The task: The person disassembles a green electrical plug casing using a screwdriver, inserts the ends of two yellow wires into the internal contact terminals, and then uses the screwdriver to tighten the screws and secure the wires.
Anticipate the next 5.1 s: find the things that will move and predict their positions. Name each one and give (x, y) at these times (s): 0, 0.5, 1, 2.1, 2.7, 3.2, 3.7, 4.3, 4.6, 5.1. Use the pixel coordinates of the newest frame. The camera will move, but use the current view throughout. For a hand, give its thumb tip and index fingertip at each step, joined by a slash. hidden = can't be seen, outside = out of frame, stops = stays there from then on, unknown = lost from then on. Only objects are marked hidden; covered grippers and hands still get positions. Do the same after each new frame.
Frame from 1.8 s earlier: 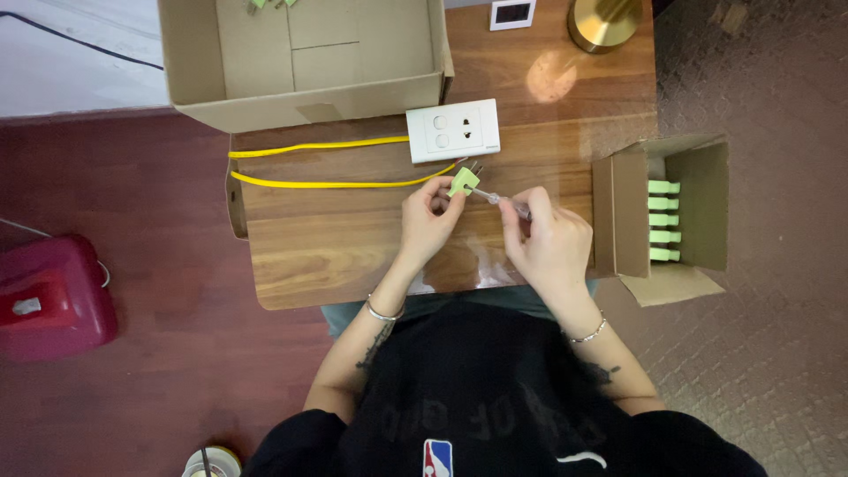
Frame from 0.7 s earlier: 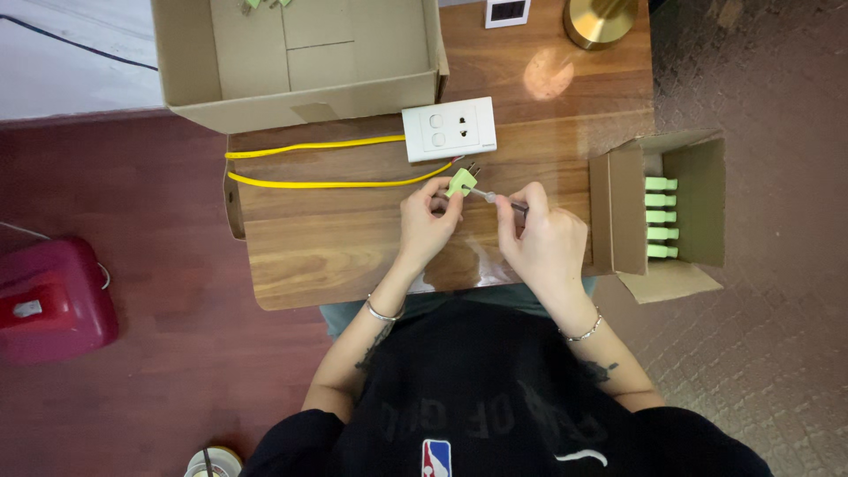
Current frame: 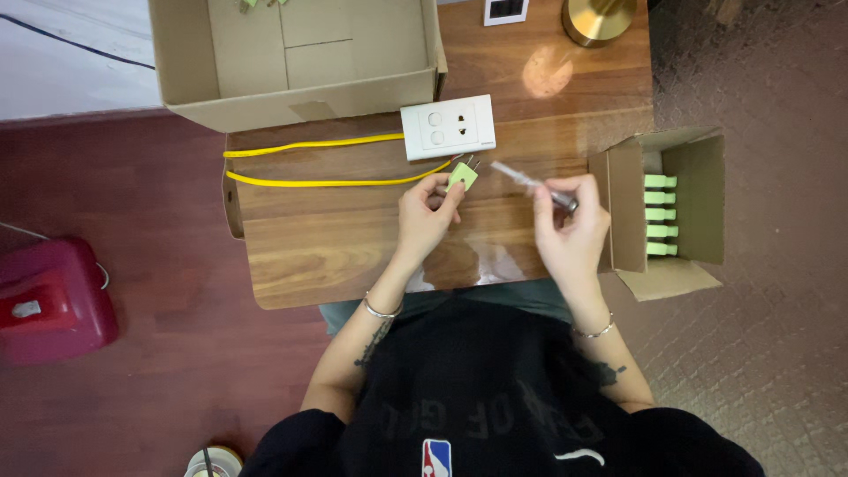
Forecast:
green two-pin plug: (462, 176) (467, 181) (520, 182) hidden hidden hidden hidden hidden hidden hidden
clear-handled screwdriver: (533, 184) (523, 148) (522, 152) (525, 153) (522, 151) (522, 152) (522, 153) (521, 152) (518, 155) (532, 166)
green plug body: hidden outside outside outside outside outside (417, 21) (474, 186) (476, 187) (480, 181)
left hand: (459, 186)/(459, 179) (464, 188)/(463, 181) (522, 190)/(520, 170) (657, 183)/(658, 182) unknown
right hand: (541, 187)/(549, 187) (527, 164)/(537, 163) (522, 165)/(536, 159) (548, 158)/(550, 152) (548, 155)/(545, 154) (548, 156)/(543, 154) (545, 158)/(541, 155) (537, 159)/(538, 153) (524, 168)/(536, 158) (535, 180)/(547, 179)

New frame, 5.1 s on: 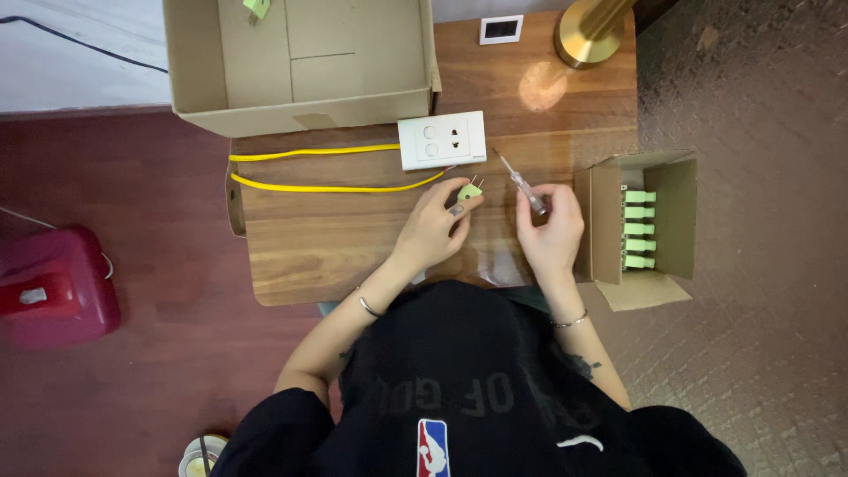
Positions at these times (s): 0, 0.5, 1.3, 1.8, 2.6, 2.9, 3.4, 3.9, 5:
clear-handled screwdriver: (519, 182) (511, 183) (488, 180) (480, 184) (483, 187) (482, 183) (479, 190) (477, 181) (479, 194)
left hand: (467, 217)/(481, 200) (469, 208)/(466, 187) stops
right hand: (522, 195)/(534, 194) (498, 183)/(512, 178) (470, 175)/(488, 171) (463, 182)/(472, 175) (470, 198)/(464, 175) (466, 190)/(476, 178) (464, 201)/(471, 168) (478, 188)/(461, 166) (458, 206)/(474, 186)

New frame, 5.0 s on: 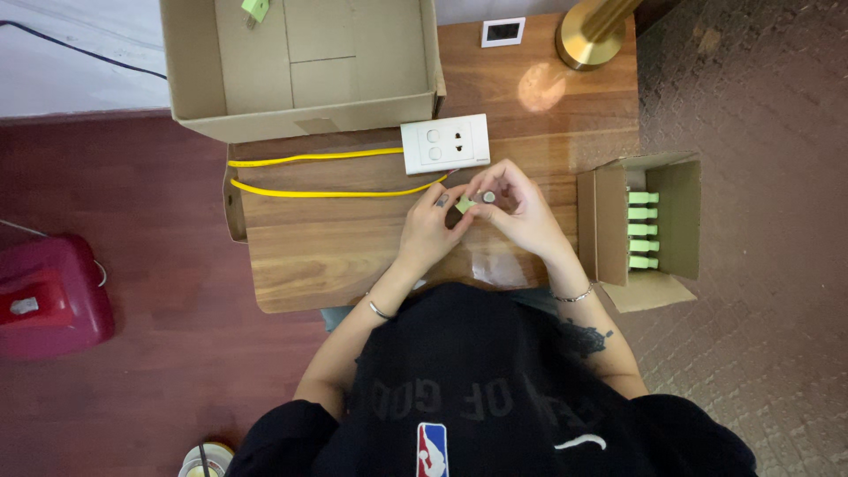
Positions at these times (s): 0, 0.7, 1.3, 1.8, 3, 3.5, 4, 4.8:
clear-handled screwdriver: (486, 197) (486, 194) (489, 196) (485, 185) (484, 191) (548, 180) (530, 154) (528, 152)
right hand: (466, 209)/(481, 190) (468, 204)/(482, 186) (466, 207)/(473, 185) (489, 187)/(468, 174) (473, 200)/(476, 181) (539, 181)/(551, 172) (529, 171)/(539, 175) (512, 187)/(507, 184)

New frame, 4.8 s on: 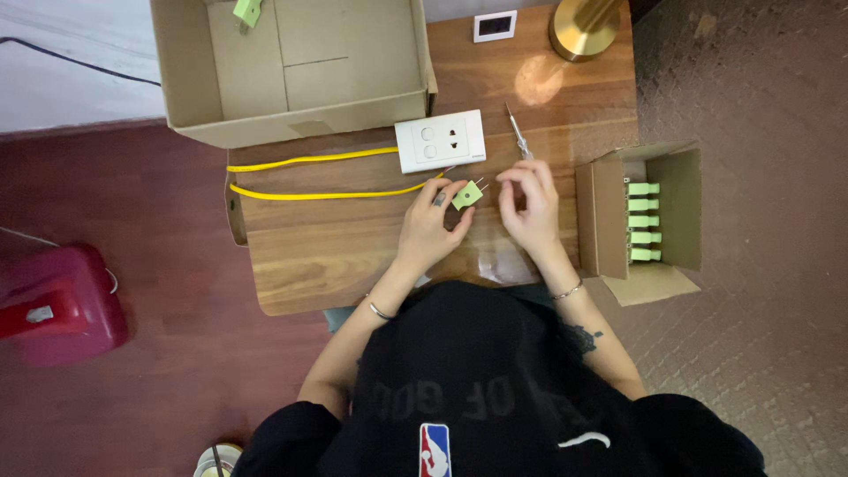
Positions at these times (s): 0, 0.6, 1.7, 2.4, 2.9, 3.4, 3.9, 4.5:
green plug body: (466, 196) (467, 199) (462, 210) stops
green plug cover: hidden hidden (462, 209) (479, 181) (478, 186) (472, 192) (480, 180) (488, 177)
left hand: (471, 210)/(466, 185) (467, 212)/(468, 188) (459, 223)/(458, 201) (460, 224)/(459, 202) stops
right hand: (508, 183)/(501, 180) (495, 183)/(487, 181) (466, 220)/(469, 198) (482, 193)/(485, 171) (485, 192)/(481, 179) (482, 195)/(474, 187) (490, 189)/(482, 183) (494, 195)/(486, 189)

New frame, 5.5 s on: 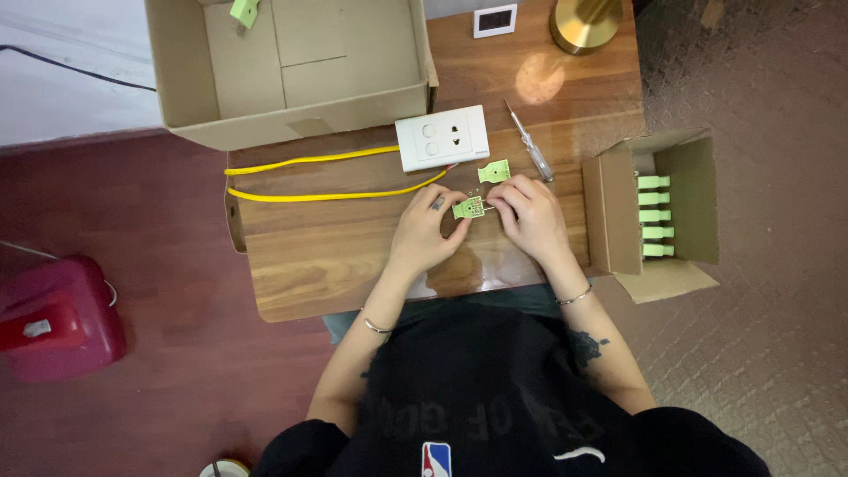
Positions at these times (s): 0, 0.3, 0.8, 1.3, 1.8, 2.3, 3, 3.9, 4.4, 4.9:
left hand: (466, 223)/(465, 202) (466, 224)/(465, 202) (464, 224)/(464, 202) (464, 223)/(465, 200) (465, 222)/(464, 200) (464, 222)/(462, 201) (462, 223)/(464, 199) (447, 212)/(445, 211) stops
right hand: (490, 199)/(489, 199) (491, 198)/(491, 199) (499, 189)/(500, 191) (485, 214)/(484, 206) (486, 212)/(486, 209) (492, 205)/(494, 203) (487, 207)/(489, 201) (476, 218)/(476, 198) stops

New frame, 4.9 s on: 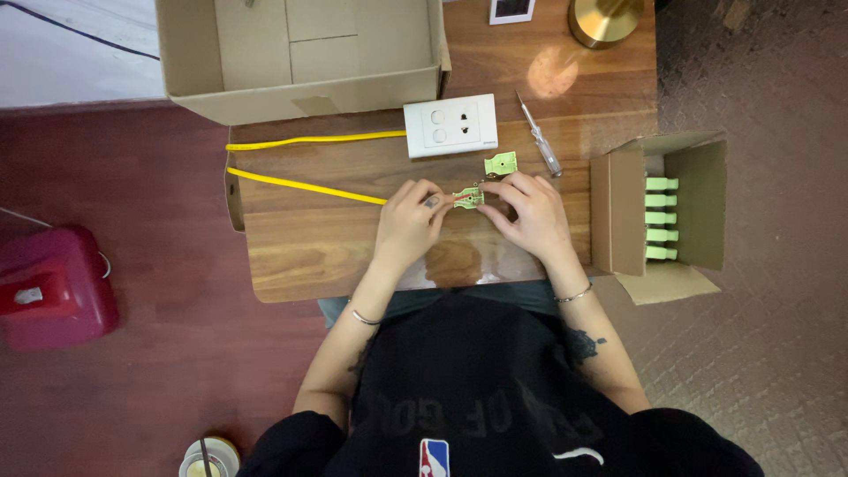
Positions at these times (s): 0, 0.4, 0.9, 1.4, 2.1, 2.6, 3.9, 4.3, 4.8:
metal plug prong: hidden (496, 188) (492, 190) (482, 200) stops
right hand: (480, 207)/(480, 188) (501, 193)/(501, 186) (500, 194)/(500, 191) (493, 201)/(486, 202) (500, 189)/(493, 186) (506, 185)/(500, 182) (500, 185)/(496, 182) (505, 179)/(505, 158) (510, 176)/(510, 159)

